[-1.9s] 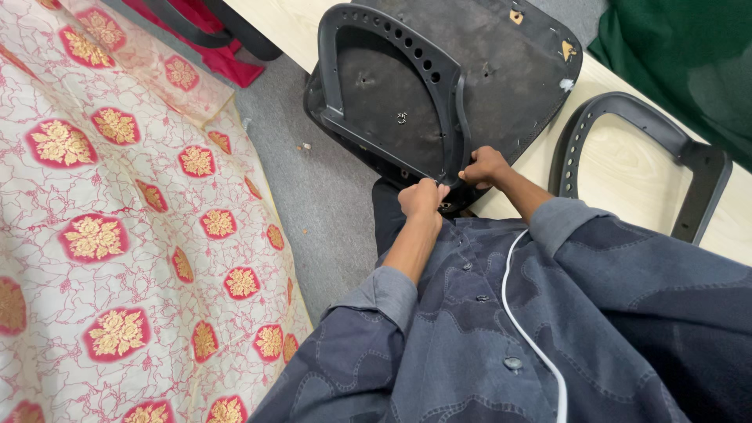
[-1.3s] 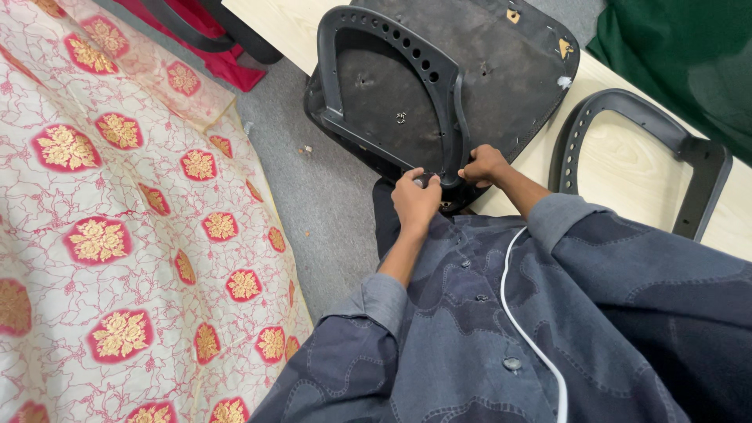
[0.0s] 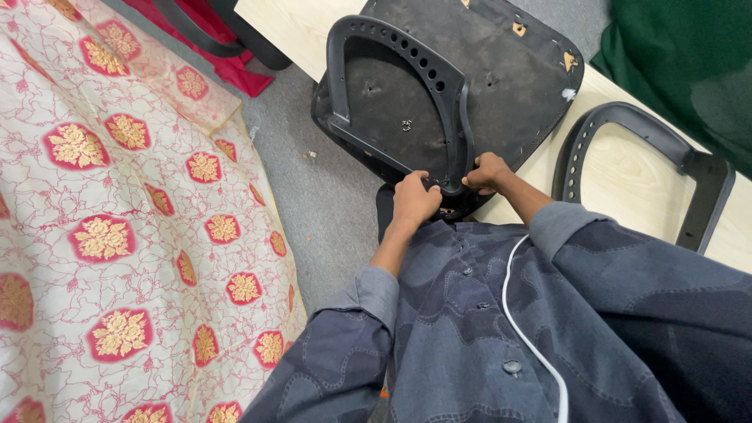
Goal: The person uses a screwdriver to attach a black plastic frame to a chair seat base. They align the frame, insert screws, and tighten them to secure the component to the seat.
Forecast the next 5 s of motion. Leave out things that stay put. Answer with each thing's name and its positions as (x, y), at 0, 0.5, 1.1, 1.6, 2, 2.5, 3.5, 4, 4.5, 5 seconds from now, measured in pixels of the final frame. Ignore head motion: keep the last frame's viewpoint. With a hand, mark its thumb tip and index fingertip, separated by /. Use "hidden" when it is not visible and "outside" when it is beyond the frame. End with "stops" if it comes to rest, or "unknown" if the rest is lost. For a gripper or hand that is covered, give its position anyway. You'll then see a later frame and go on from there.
red and black screwdriver: (429, 183) (435, 196) (439, 190) (429, 189) (435, 195) (431, 191) (435, 196) (431, 196) (448, 202) (450, 168)
left hand: (436, 187)/(424, 172) (431, 192)/(439, 193) (445, 210)/(440, 195) (438, 188)/(434, 188) (427, 191)/(435, 190) (435, 195)/(429, 187) (428, 189)/(437, 187) (427, 205)/(421, 198) (445, 197)/(457, 207) (460, 200)/(464, 199)
right hand: (464, 182)/(473, 174) (464, 181)/(477, 161) (466, 181)/(474, 169) (465, 180)/(476, 164) (463, 180)/(473, 168) (465, 180)/(476, 165) (464, 180)/(477, 163) (465, 179)/(476, 167) (452, 171)/(466, 195) (442, 180)/(450, 190)

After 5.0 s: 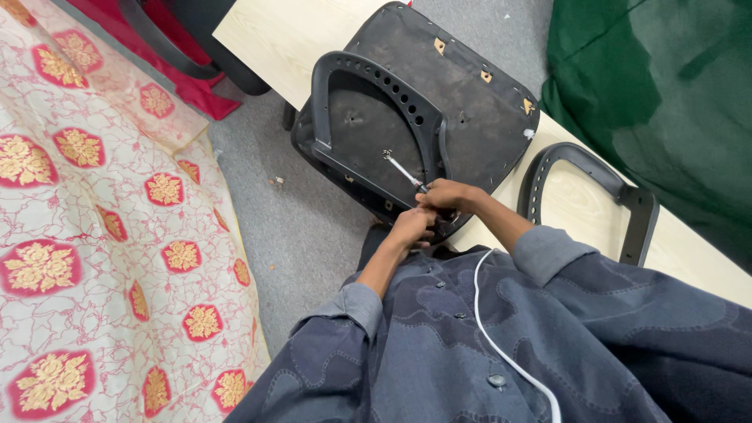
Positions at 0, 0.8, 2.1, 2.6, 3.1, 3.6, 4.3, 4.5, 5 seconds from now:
red and black screwdriver: (421, 187) (479, 208) (469, 223) (461, 215) (472, 219) (469, 217) (469, 220) (466, 218) (476, 216)
black plastic armrest frame: (410, 114) (435, 123) (440, 126) stops
left hand: (432, 217)/(434, 216) (428, 206)/(430, 219) (416, 200)/(419, 207) (419, 203)/(420, 214) (419, 202)/(420, 212) (421, 203)/(421, 215) (419, 200)/(418, 210) (419, 200)/(419, 211) (425, 203)/(423, 219)
right hand: (415, 198)/(421, 207) (477, 211)/(483, 208) (470, 235)/(478, 230) (461, 225)/(462, 228) (471, 218)/(485, 224) (476, 230)/(469, 224) (472, 231)/(466, 222) (469, 232)/(465, 222) (474, 223)/(475, 212)

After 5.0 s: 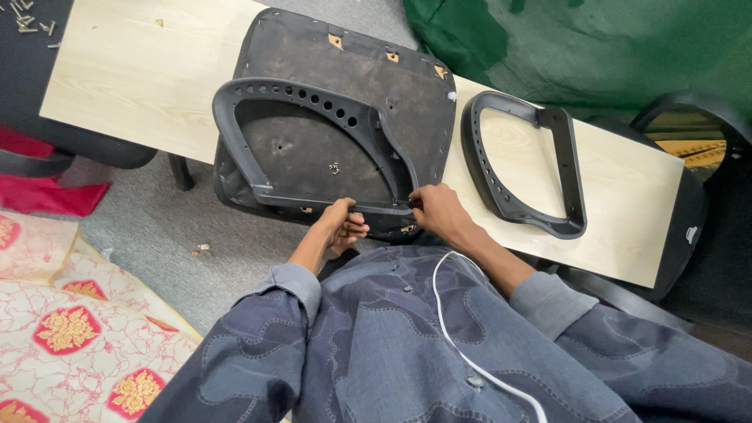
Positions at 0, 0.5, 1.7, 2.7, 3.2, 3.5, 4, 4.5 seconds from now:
red and black screwdriver: (415, 201) (422, 193) (408, 195) (424, 196) (421, 200) (431, 206) (419, 202) (415, 201)
black plastic armrest frame: (338, 119) (343, 116) (342, 124) (348, 123) (349, 125) stops
left hand: (356, 204)/(360, 220) (394, 185)/(391, 184) (388, 184)/(387, 192) (376, 202)/(379, 198) (353, 200)/(342, 204) (334, 195)/(330, 194) (343, 182)/(339, 175) (348, 177)/(345, 179)
right hand: (417, 209)/(412, 197) (412, 196)/(421, 192) (410, 209)/(402, 193) (411, 207)/(422, 191) (427, 209)/(416, 196) (438, 215)/(421, 201) (422, 212)/(417, 195) (417, 211)/(411, 195)

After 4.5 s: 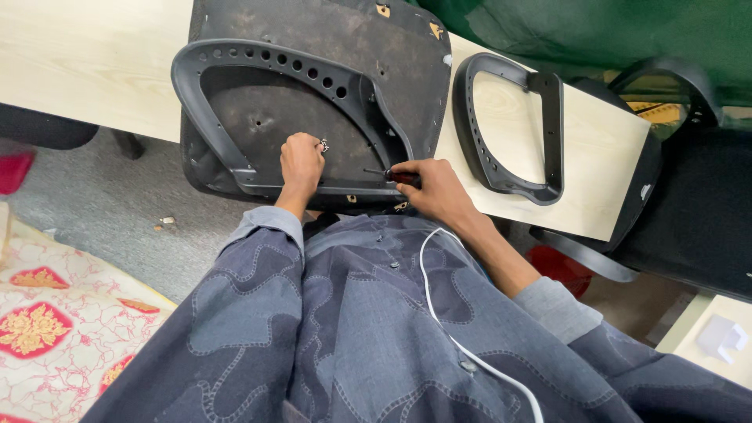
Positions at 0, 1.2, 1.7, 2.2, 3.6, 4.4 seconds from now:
red and black screwdriver: (397, 176) (402, 180) (407, 184) (406, 187) (414, 187) (425, 192)
small metal screw: hidden hidden (313, 150) hidden (345, 153) (362, 155)
left hand: (321, 145)/(317, 147) (310, 153)/(301, 144) (305, 152)/(300, 148) (304, 142)/(295, 152) (339, 151)/(346, 152) (357, 153)/(362, 154)
right hand: (400, 187)/(393, 169) (406, 192)/(398, 171) (409, 196)/(402, 175) (410, 198)/(401, 177) (428, 201)/(422, 178) (437, 210)/(433, 186)

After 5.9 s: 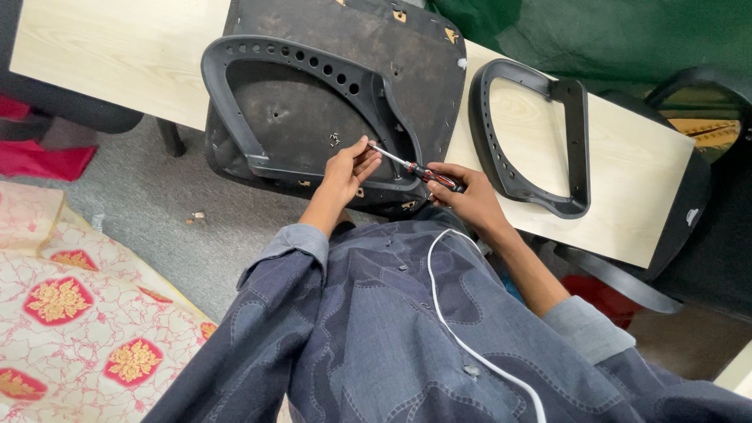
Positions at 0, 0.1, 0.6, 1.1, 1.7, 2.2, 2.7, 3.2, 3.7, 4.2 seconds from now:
red and black screwdriver: (421, 172) (421, 172) (415, 166) (416, 165) (419, 163) (415, 158) (408, 152) (417, 146) (406, 146) (397, 130)
small metal screw: (369, 142) (368, 143) (367, 139) (364, 138) (362, 138) (353, 130) (352, 124) (352, 114) (342, 118) (347, 102)
left hand: (362, 137)/(371, 145) (362, 136)/(371, 143) (362, 137)/(367, 135) (357, 138)/(365, 135) (353, 138)/(360, 135) (347, 128)/(354, 126) (343, 122)/(352, 120) (342, 114)/(351, 111) (335, 118)/(345, 116) (350, 109)/(354, 102)
right hand: (431, 187)/(429, 169) (430, 186)/(427, 168) (419, 182)/(423, 157) (424, 180)/(428, 160) (429, 179)/(429, 160) (424, 176)/(424, 154) (432, 161)/(421, 156) (442, 152)/(427, 153) (426, 149)/(416, 155) (416, 138)/(405, 145)

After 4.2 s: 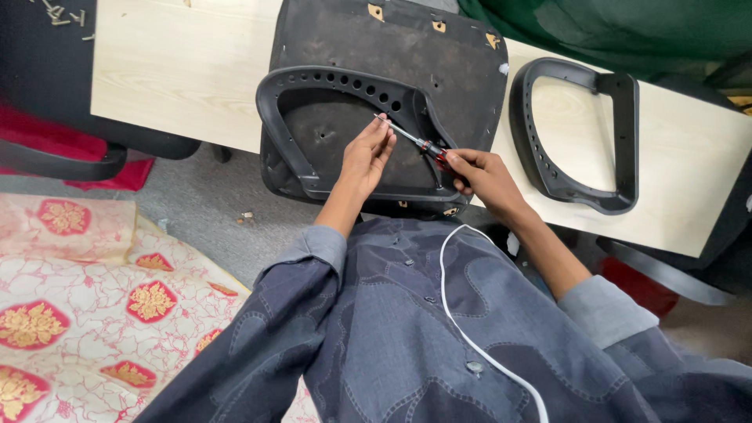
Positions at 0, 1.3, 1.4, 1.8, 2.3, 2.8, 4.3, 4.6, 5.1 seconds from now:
red and black screwdriver: (431, 148) (411, 134) (411, 134) (406, 132) (399, 139) (401, 136) (410, 148) (402, 144) (396, 141)
black plastic armrest frame: (382, 102) (368, 110) (367, 109) (366, 109) (359, 114) (360, 114) (365, 111) (362, 109) (357, 105)
left hand: (383, 125)/(386, 116) (381, 140)/(381, 124) (381, 140)/(382, 124) (383, 141)/(382, 124) (386, 139)/(379, 127) (381, 136)/(386, 130) (385, 146)/(392, 124) (381, 138)/(389, 126) (376, 133)/(381, 120)
right hand: (451, 156)/(440, 161) (419, 139)/(426, 141) (419, 139)/(426, 140) (409, 132)/(419, 129) (400, 141)/(418, 144) (406, 147)/(402, 129) (409, 136)/(407, 149) (390, 158)/(413, 138) (401, 129)/(392, 139)

